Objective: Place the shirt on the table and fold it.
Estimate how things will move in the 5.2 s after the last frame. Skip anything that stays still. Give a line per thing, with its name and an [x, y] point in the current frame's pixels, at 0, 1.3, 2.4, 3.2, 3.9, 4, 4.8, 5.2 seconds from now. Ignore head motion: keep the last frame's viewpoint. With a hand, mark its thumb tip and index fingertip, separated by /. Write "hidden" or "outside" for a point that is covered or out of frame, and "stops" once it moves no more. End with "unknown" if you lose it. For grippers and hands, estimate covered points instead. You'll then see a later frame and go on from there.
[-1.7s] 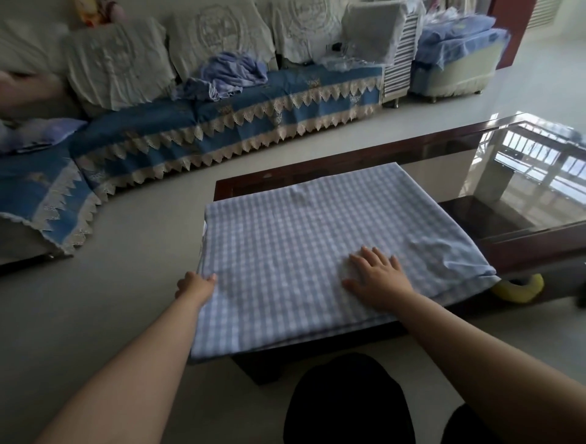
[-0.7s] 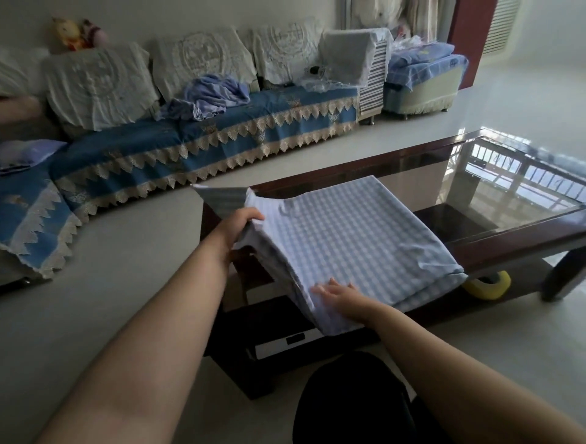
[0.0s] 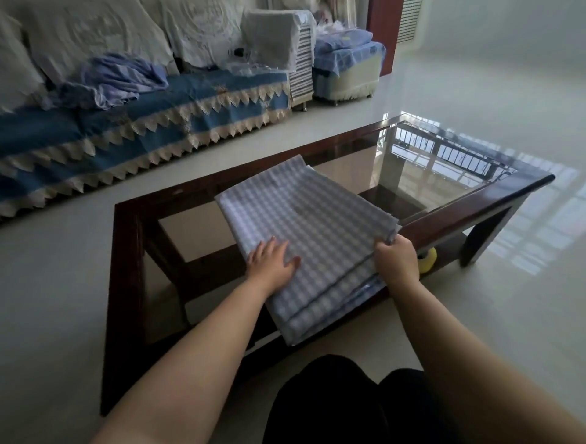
blue and white checked shirt: [309, 243] [282, 236] [284, 246] [284, 253] stops
left hand: [298, 252]/[285, 238] [282, 273]/[276, 254] [214, 297]/[234, 268] [210, 267]/[206, 290] [244, 274]/[241, 249] [257, 276]/[252, 255] [263, 280]/[255, 258] [262, 280]/[254, 256]
right hand: [377, 242]/[370, 245] [349, 264]/[354, 268] [368, 283]/[342, 249] [341, 258]/[346, 280] [335, 257]/[341, 238] [332, 255]/[339, 237] [319, 237]/[329, 238] [322, 236]/[337, 238]

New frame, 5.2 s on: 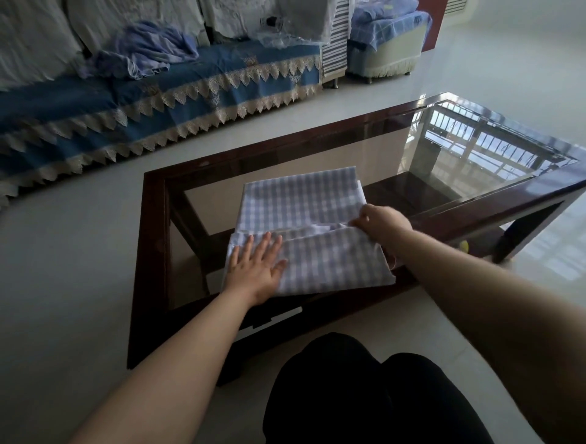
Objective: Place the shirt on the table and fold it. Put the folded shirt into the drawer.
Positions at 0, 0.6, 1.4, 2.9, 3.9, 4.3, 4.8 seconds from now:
blue and white checked shirt: [307, 231] [302, 232] [309, 253] [354, 265] outside outside outside
left hand: [284, 257]/[277, 233] [277, 279]/[268, 245] [226, 256]/[225, 251] [354, 237]/[326, 238] outside outside outside
right hand: [349, 217]/[364, 222] [332, 273]/[335, 229] [376, 300]/[377, 260] [406, 253]/[401, 261] outside outside outside

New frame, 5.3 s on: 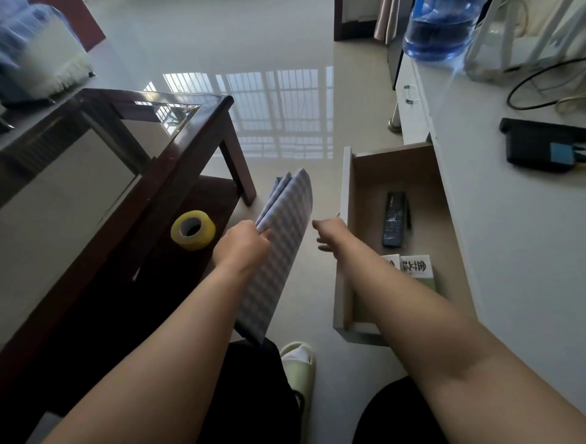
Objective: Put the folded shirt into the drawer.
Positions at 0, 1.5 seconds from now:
blue and white checked shirt: [275, 256] [440, 265]
left hand: [269, 227]/[258, 237] [373, 228]/[354, 213]
right hand: [316, 221]/[315, 223] [474, 233]/[475, 217]

